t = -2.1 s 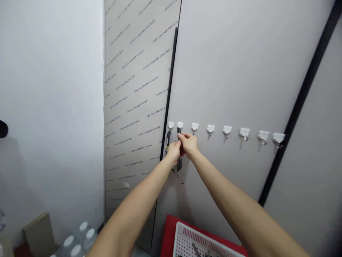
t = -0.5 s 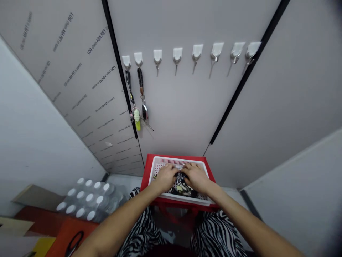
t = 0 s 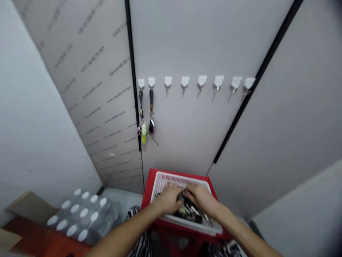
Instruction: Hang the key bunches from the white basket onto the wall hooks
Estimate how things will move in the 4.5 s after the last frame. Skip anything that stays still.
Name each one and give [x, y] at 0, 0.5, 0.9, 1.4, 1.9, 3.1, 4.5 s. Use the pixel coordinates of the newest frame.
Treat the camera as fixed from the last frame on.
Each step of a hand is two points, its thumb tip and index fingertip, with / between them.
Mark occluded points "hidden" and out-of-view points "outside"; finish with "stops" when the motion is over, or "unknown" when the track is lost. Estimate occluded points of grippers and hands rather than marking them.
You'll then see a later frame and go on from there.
black keys on a wide silver clip: [182, 196] [171, 148] [168, 107] [168, 111] stops
black keys on a slim silver clip: hidden hidden hidden hidden hidden [183, 190] [183, 115]
left hand: [182, 203]/[185, 196] [174, 134]/[176, 141] [166, 95]/[170, 100] [168, 100]/[169, 107] [161, 128]/[160, 124] [182, 182]/[183, 182] [184, 114]/[183, 115]
right hand: [187, 195]/[188, 198] [173, 128]/[173, 131] [167, 89]/[169, 89] [168, 95]/[168, 94] [181, 144]/[180, 142] [186, 188]/[183, 185] [182, 99]/[181, 101]

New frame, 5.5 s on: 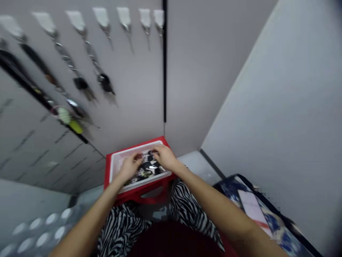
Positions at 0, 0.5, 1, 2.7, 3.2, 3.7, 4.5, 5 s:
ring of black-headed and brass keys: hidden hidden hidden [138, 146] [114, 67] [115, 58] [115, 61] [115, 61]
left hand: [142, 159]/[143, 156] [135, 168]/[141, 163] [133, 170]/[138, 166] [131, 146]/[135, 143] [104, 72]/[106, 70] [110, 64]/[107, 60] [126, 173]/[130, 167] [124, 173]/[127, 173]
right hand: [153, 154]/[150, 153] [149, 162]/[147, 161] [154, 155]/[151, 153] [131, 140]/[135, 141] [100, 43]/[104, 50] unknown

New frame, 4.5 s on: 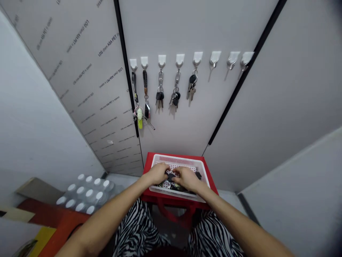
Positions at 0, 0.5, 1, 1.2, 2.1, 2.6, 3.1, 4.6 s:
ring of black-headed keys: [171, 176] [171, 177] [184, 157] [199, 133] [208, 83] stops
ring of black-headed keys: hidden hidden hidden hidden hidden hidden [187, 185] [202, 139]
left hand: [167, 176]/[170, 172] [166, 175]/[167, 176] [185, 150]/[186, 151] [200, 127]/[201, 125] [206, 92]/[205, 83] [178, 179]/[181, 172] [175, 185]/[178, 184] [205, 142]/[207, 141]
right hand: [174, 179]/[173, 174] [175, 176]/[172, 175] [187, 153]/[186, 155] [205, 123]/[205, 127] unknown

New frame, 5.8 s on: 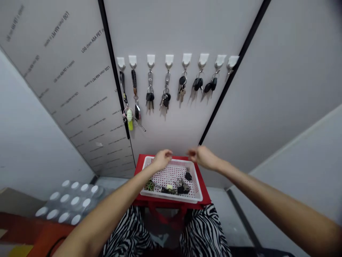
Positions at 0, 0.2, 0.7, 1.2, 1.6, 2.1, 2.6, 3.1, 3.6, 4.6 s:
ring of black-headed keys: hidden hidden [179, 183] [179, 173] [177, 176] [194, 153] [231, 79] [229, 81] stops
left hand: [171, 158]/[174, 155] [170, 173]/[173, 171] [174, 187]/[180, 183] [175, 173]/[176, 172] [176, 174]/[174, 177] [194, 158]/[198, 149] [230, 89]/[228, 80] [230, 91]/[227, 80] [204, 128]/[204, 120] [160, 172]/[163, 169]
right hand: [192, 156]/[188, 156] [188, 180]/[185, 179] [185, 188]/[182, 186] [182, 176]/[183, 176] [183, 176]/[177, 179] [198, 149]/[196, 152] [240, 72]/[242, 71] [237, 71]/[233, 73] [225, 105]/[220, 108] [182, 168]/[180, 171]

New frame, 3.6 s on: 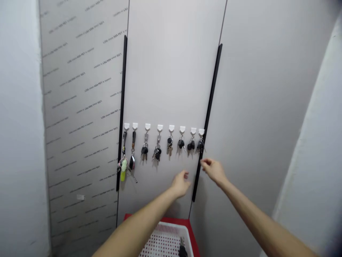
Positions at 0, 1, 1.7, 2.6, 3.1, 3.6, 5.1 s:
left hand: [188, 184]/[188, 175] [146, 244]/[150, 238] [144, 247]/[148, 240] [174, 161]/[165, 138] [184, 155]/[178, 139] [188, 145]/[185, 146] [165, 191]/[161, 186]
right hand: [201, 164]/[199, 165] [172, 235]/[170, 241] [164, 241]/[166, 242] [185, 162]/[198, 141] [193, 154]/[197, 142] [204, 146]/[203, 145] [195, 185]/[192, 182]

